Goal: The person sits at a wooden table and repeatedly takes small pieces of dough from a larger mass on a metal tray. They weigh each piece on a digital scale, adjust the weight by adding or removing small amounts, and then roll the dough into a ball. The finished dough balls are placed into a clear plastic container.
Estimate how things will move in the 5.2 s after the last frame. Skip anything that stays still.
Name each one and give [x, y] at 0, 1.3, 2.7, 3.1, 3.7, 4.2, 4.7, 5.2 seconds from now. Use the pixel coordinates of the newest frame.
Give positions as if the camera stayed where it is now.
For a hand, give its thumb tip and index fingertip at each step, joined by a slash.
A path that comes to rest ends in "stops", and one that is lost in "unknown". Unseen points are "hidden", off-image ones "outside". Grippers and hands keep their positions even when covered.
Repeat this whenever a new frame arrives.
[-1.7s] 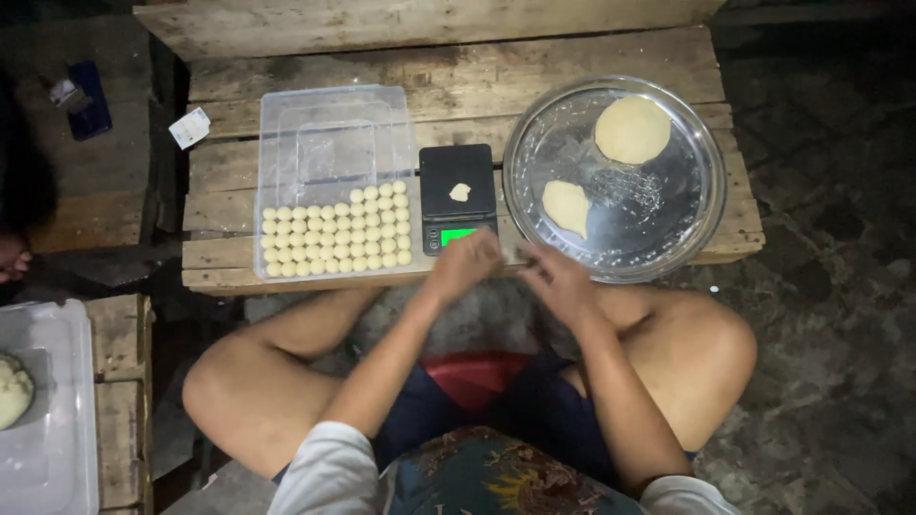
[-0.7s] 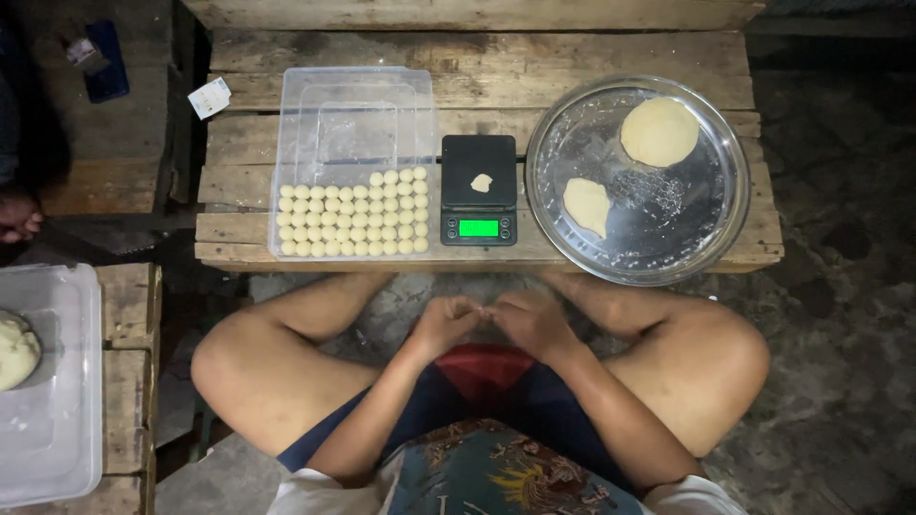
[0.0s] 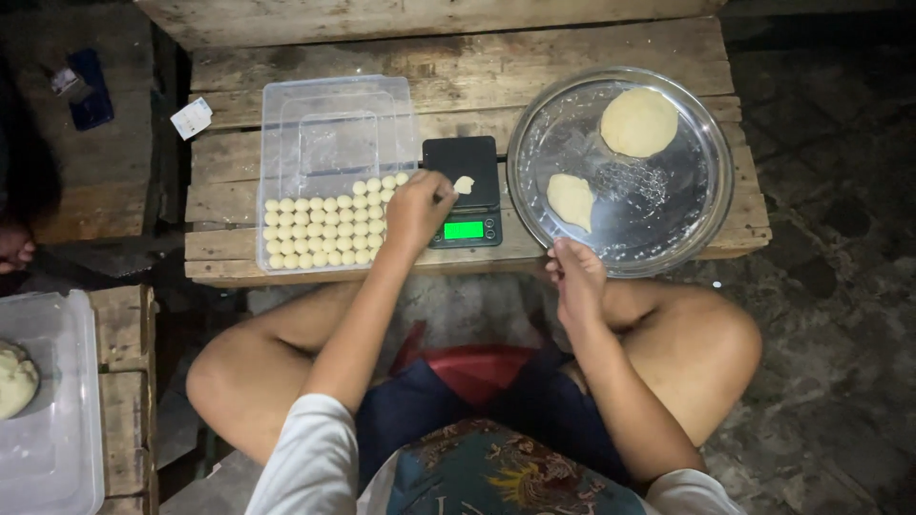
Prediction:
small dough bit: [555, 246] [570, 241] [609, 236] [611, 232] [548, 228] [451, 325] [458, 252] [464, 186]
left hand: [450, 201]/[446, 197] [453, 178]/[465, 177] [458, 296]/[455, 302] [471, 339]/[469, 339] [467, 340]/[469, 333] [463, 325]/[467, 324] [417, 267]/[412, 265] [463, 183]/[460, 183]
right hand: [555, 245]/[555, 245] [581, 240]/[568, 238] [622, 231]/[619, 232] [625, 227]/[613, 228] [543, 229]/[553, 221] [446, 332]/[445, 323] [511, 280]/[507, 272] [525, 271]/[520, 264]

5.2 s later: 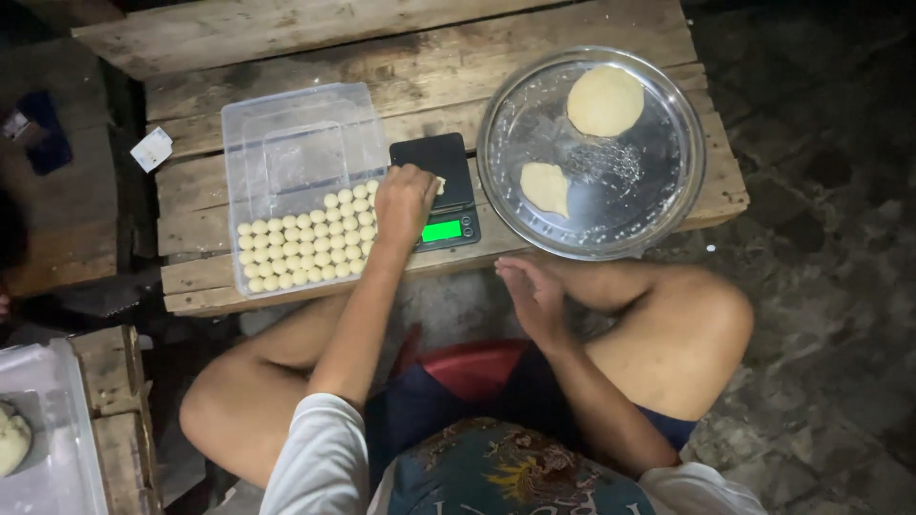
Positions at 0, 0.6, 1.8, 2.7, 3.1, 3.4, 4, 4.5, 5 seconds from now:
pinch of dough: hidden hidden hidden [589, 214] [540, 200] [447, 181] stops
left hand: [436, 184]/[432, 184] [424, 202]/[420, 204] [527, 303]/[532, 276] [554, 236]/[563, 190] [516, 324]/[532, 284] [480, 358]/[489, 327] [475, 352]/[490, 320] [480, 365]/[481, 348] [509, 345]/[528, 326]
right hand: [505, 268]/[501, 260] [510, 263]/[510, 254] [559, 213]/[566, 209] [584, 219]/[580, 216] [551, 201]/[542, 194] [443, 174]/[441, 175] [461, 174]/[466, 168] [549, 219]/[555, 205] [557, 211]/[564, 207]

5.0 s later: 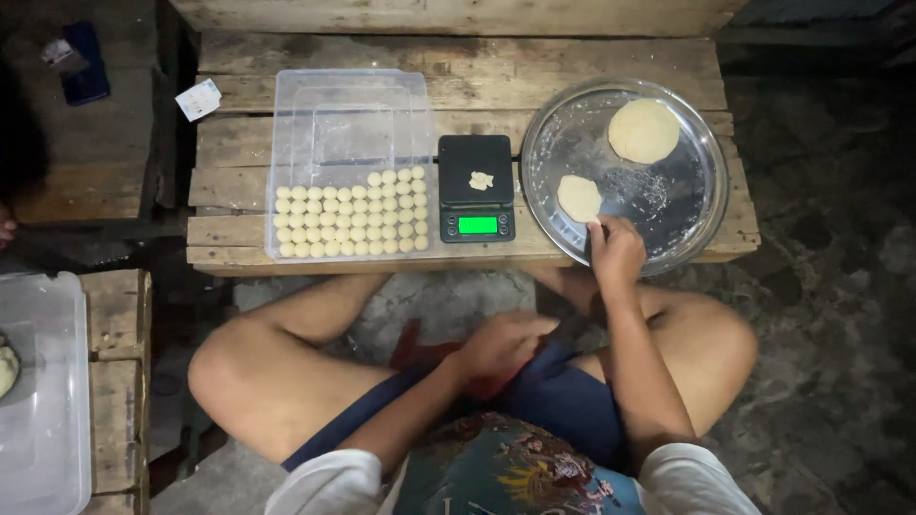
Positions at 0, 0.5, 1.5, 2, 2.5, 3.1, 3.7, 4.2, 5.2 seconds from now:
tiny dough scrap: hidden [603, 216] [483, 180] [480, 181] hidden hidden hidden hidden hidden
left hand: [535, 340]/[555, 324] [585, 239]/[597, 202] [491, 349]/[506, 334] [491, 352]/[499, 339] [490, 359]/[493, 342] [529, 336]/[547, 321] [561, 269]/[573, 246] [469, 190]/[476, 170] [477, 192]/[473, 171]
right hand: [591, 222]/[597, 218] [607, 216]/[606, 220] [490, 176]/[487, 183] [542, 190]/[554, 184] [582, 234]/[594, 216] [592, 220]/[599, 219] [612, 218]/[635, 202] [606, 218]/[631, 200] [597, 220]/[608, 206]

